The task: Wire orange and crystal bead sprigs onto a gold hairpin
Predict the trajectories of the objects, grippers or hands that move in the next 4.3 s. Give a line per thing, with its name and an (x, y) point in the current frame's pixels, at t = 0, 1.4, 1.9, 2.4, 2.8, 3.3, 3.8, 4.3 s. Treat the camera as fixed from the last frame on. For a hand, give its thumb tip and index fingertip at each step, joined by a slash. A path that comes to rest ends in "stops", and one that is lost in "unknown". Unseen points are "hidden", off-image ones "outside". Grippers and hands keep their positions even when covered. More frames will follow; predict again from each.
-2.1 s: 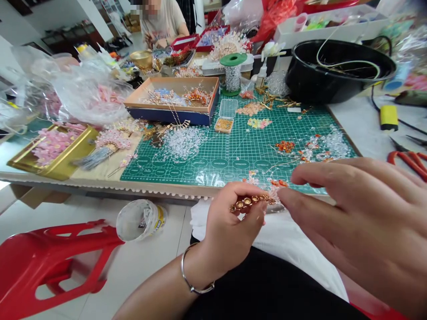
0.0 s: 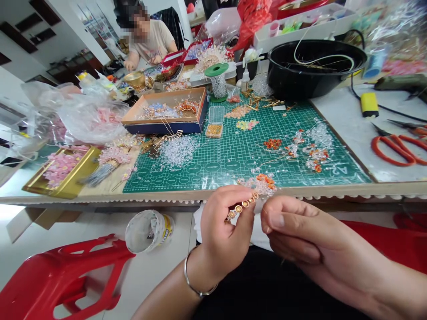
gold hairpin with orange and crystal bead sprigs: (252, 197) (287, 233) (261, 203) (245, 183) (249, 187) (262, 194) (262, 195) (251, 191)
left hand: (253, 204)/(253, 200) (276, 241)/(291, 241) (261, 206)/(269, 202) (243, 191)/(243, 184) (246, 193)/(247, 188) (262, 201)/(256, 195) (265, 203)/(256, 195) (256, 195)/(247, 190)
right hand: (268, 212)/(272, 233) (278, 198)/(280, 213) unknown

